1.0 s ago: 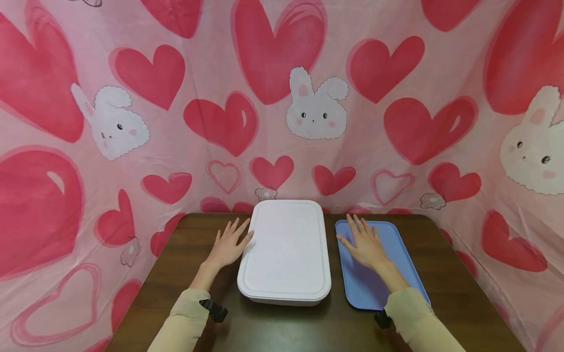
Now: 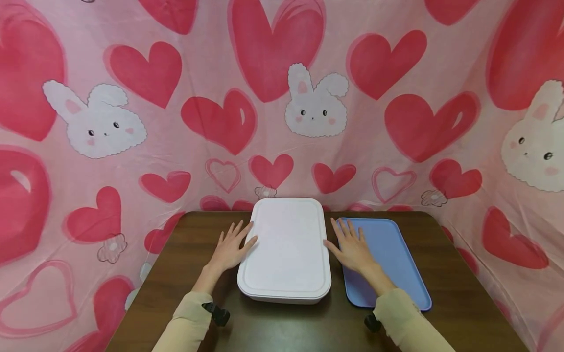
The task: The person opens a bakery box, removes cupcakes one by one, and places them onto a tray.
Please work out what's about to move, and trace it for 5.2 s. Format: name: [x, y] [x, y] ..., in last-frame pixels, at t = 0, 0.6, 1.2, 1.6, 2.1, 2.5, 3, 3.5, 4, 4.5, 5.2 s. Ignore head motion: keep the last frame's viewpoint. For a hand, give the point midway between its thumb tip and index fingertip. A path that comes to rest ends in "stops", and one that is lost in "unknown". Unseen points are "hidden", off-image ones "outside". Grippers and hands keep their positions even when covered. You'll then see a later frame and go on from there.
white box lid: [285, 245] [285, 245] [285, 245] [286, 246] [285, 246] [281, 245] [267, 246] [245, 250] [231, 252] [220, 255] [214, 249]
right hand: [330, 231] [325, 233] [325, 234] [324, 242] [326, 247] [320, 238] [306, 237] [287, 237] [270, 239] [260, 239] [245, 241]

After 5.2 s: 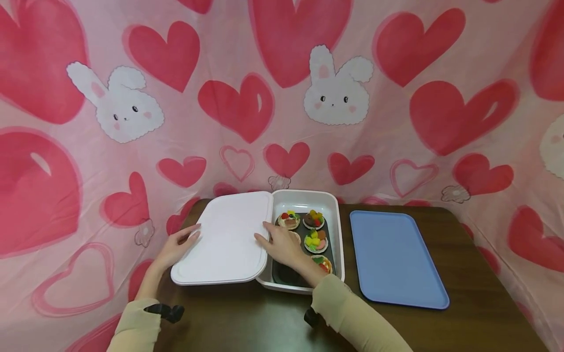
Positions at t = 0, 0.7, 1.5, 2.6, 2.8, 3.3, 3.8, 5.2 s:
white box lid: [227, 238] [218, 239] [212, 247] [215, 250] [216, 250] [220, 246] stops
left hand: [197, 231] [188, 235] [187, 243] [192, 250] [193, 250] [197, 248] [215, 241] [272, 262]
right hand: [257, 231] [241, 241] [238, 249] [245, 266] [245, 264] [239, 250] [244, 229] [306, 215]

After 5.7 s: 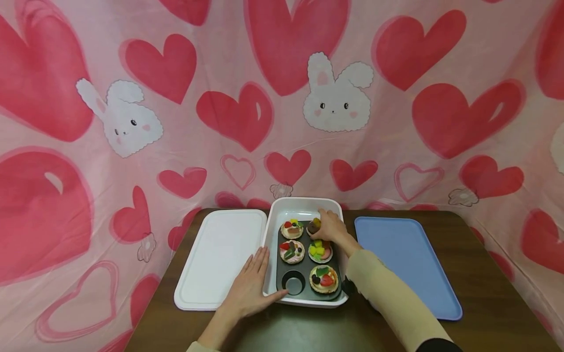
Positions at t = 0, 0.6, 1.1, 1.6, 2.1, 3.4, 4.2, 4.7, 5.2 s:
chocolate cupcake with fruit topping: [316, 227] [316, 227] [316, 226] [316, 226] [316, 222] [322, 216] [332, 215] [343, 217] [356, 219]
right hand: [315, 226] [316, 234] [316, 233] [315, 233] [314, 226] [317, 219] [330, 219] [342, 221] [355, 221]

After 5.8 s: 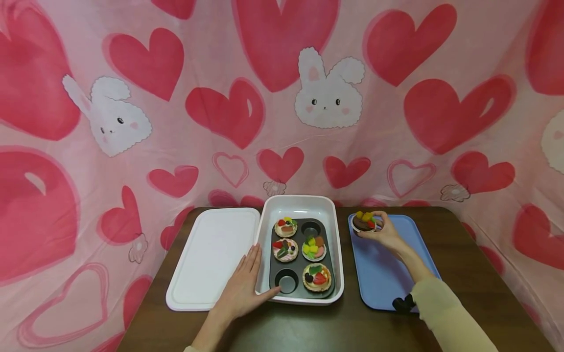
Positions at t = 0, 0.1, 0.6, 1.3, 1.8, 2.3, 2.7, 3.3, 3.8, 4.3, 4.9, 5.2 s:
chocolate cupcake with fruit topping: [365, 222] [368, 223] [384, 221] [397, 222] [399, 222] [397, 221] [397, 223] stops
right hand: [366, 225] [370, 225] [388, 223] [401, 225] [405, 225] [403, 225] [402, 226] [406, 229] [408, 225] [393, 221] [377, 224] [364, 227]

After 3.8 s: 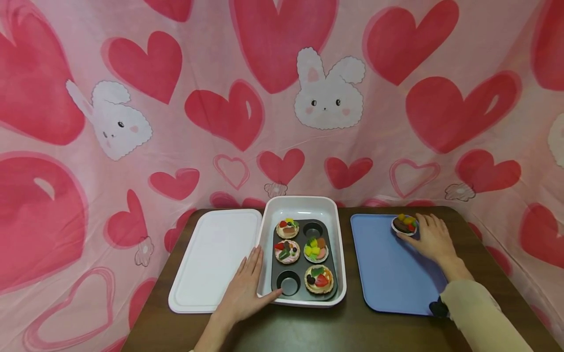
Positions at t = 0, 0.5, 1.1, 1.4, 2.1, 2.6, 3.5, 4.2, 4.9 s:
right hand: [412, 226] [396, 222] [380, 225] [366, 228] [337, 239] [326, 247] [316, 252] stops

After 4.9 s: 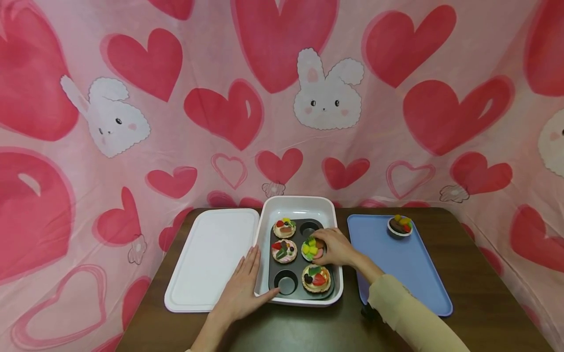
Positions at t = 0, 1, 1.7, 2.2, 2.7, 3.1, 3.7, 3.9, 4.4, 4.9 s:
cupcake with yellow and green fruit: [314, 249] [323, 232] [347, 222] [357, 224] [360, 226] [361, 228] [365, 227] stops
right hand: [312, 252] [321, 235] [345, 224] [357, 225] [361, 228] [363, 229] stops

